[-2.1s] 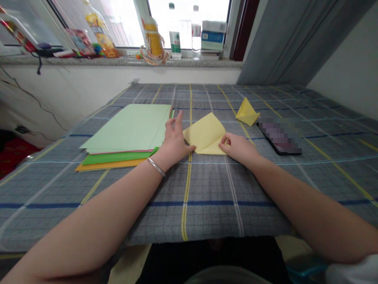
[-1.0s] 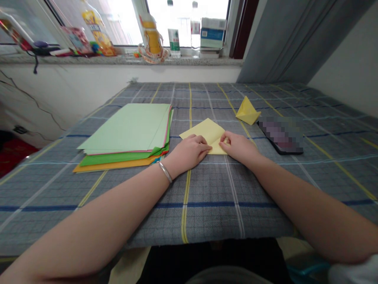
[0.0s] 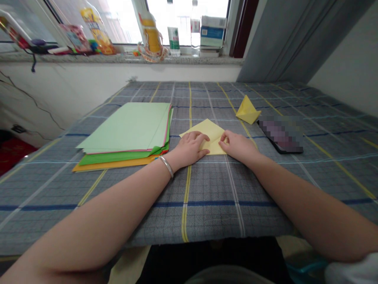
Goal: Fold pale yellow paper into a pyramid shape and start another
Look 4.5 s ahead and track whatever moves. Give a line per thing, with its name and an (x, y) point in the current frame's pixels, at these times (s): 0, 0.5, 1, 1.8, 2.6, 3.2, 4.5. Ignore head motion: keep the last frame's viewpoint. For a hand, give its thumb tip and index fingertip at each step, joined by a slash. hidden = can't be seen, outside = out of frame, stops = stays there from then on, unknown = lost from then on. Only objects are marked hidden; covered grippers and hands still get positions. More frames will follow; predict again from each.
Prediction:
left hand: (207, 151)/(208, 141) (192, 144)/(200, 142) (207, 150)/(215, 147) (211, 148)/(216, 144) (211, 152)/(213, 143) (208, 152)/(213, 143) (205, 153)/(212, 142)
right hand: (221, 143)/(223, 142) (221, 143)/(223, 142) (221, 143)/(223, 142) (221, 142)/(223, 142) (211, 151)/(217, 144) (214, 154)/(218, 142) (239, 158)/(246, 151)

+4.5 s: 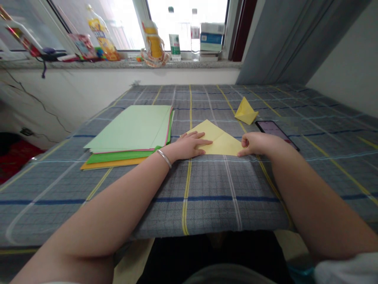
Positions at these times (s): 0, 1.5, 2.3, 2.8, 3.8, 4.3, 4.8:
pale yellow folded paper sheet: (211, 138) (211, 133) (207, 129) stops
left hand: (204, 152)/(211, 142) (205, 145)/(204, 146) (193, 141)/(193, 140) (197, 141)/(200, 141) (206, 142)/(204, 142) (207, 142)/(204, 144) (200, 138)/(198, 140)
right hand: (238, 157)/(245, 150) (221, 143)/(220, 144) (230, 135)/(230, 128) (218, 141)/(219, 142) (217, 142)/(217, 145) (220, 140)/(220, 143) (231, 135)/(231, 138)

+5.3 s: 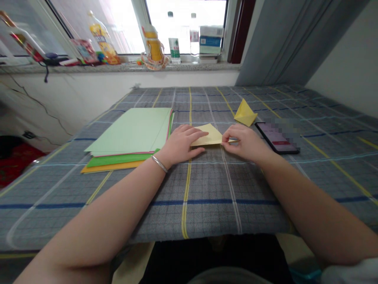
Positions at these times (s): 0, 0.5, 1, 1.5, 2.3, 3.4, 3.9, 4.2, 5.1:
pale yellow folded paper sheet: (210, 136) (206, 133) (206, 113) (209, 121) (214, 130) (215, 146) (216, 147) (216, 145) (211, 145)
left hand: (204, 148)/(207, 136) (201, 142)/(203, 140) (195, 128)/(199, 127) (201, 132)/(203, 126) unknown
right hand: (224, 143)/(225, 145) (233, 138)/(234, 140) (226, 135)/(227, 124) (219, 137)/(217, 131) (226, 134)/(226, 130) (234, 146)/(227, 140) (236, 148)/(227, 143) (235, 150)/(227, 147) (219, 143)/(222, 144)

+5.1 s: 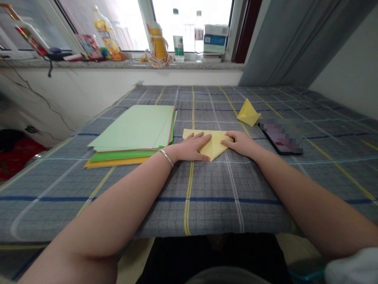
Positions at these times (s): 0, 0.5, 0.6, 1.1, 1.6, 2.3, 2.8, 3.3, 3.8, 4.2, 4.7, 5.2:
left hand: (212, 160)/(212, 136) (217, 157)/(209, 130) (217, 160)/(210, 133) (216, 162)/(216, 142) (210, 162)/(213, 138) (206, 157)/(208, 136) (210, 157)/(208, 137) (207, 161)/(208, 139) (210, 154)/(208, 138) (212, 154)/(212, 140) (212, 152)/(215, 142) (215, 153)/(216, 142)
right hand: (221, 142)/(224, 144) (220, 141)/(224, 143) (222, 142)/(224, 143) (234, 149)/(236, 149) (228, 144)/(234, 148) (224, 144)/(226, 146) stops

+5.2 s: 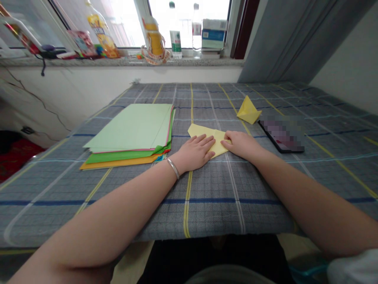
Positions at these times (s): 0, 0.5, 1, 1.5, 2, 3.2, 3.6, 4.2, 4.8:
left hand: (215, 152)/(215, 140) (215, 152)/(215, 141) (217, 155)/(216, 140) (215, 157)/(215, 140) (213, 158)/(214, 140) (211, 158)/(211, 137) (209, 159)/(207, 137) (205, 161)/(206, 137) (200, 161)/(207, 137)
right hand: (223, 142)/(226, 142) (221, 143)/(222, 140) (215, 154)/(217, 144) (216, 155)/(217, 143) (222, 153)/(224, 144) (237, 149)/(235, 145) (241, 149)/(236, 145) (242, 146)/(237, 145) (229, 150)/(223, 138)

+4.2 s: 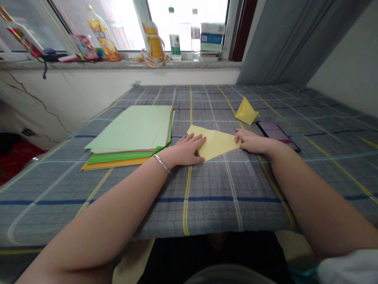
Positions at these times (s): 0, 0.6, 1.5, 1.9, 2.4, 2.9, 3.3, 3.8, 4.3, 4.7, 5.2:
pale yellow folded paper sheet: (213, 142) (212, 142) (212, 135) (212, 135) (213, 134) (212, 133) (212, 134) (211, 129) (209, 124) (208, 121) (215, 132)
left hand: (204, 161)/(205, 138) (199, 161)/(206, 138) (209, 146)/(207, 146) (214, 147)/(206, 146) (212, 144)/(207, 141) (211, 141)/(210, 142) (206, 137)/(208, 138) (199, 130)/(199, 133) (189, 124)/(189, 125) (184, 118)/(183, 120) (192, 126)/(192, 125)
right hand: (241, 146)/(235, 145) (228, 150)/(222, 139) (215, 145)/(216, 145) (217, 142)/(217, 145) (219, 141)/(218, 143) (215, 142)/(215, 144) (221, 138)/(221, 140) (229, 133)/(227, 135) (231, 132)/(230, 132) (235, 129)/(234, 130) (232, 128)/(231, 127)

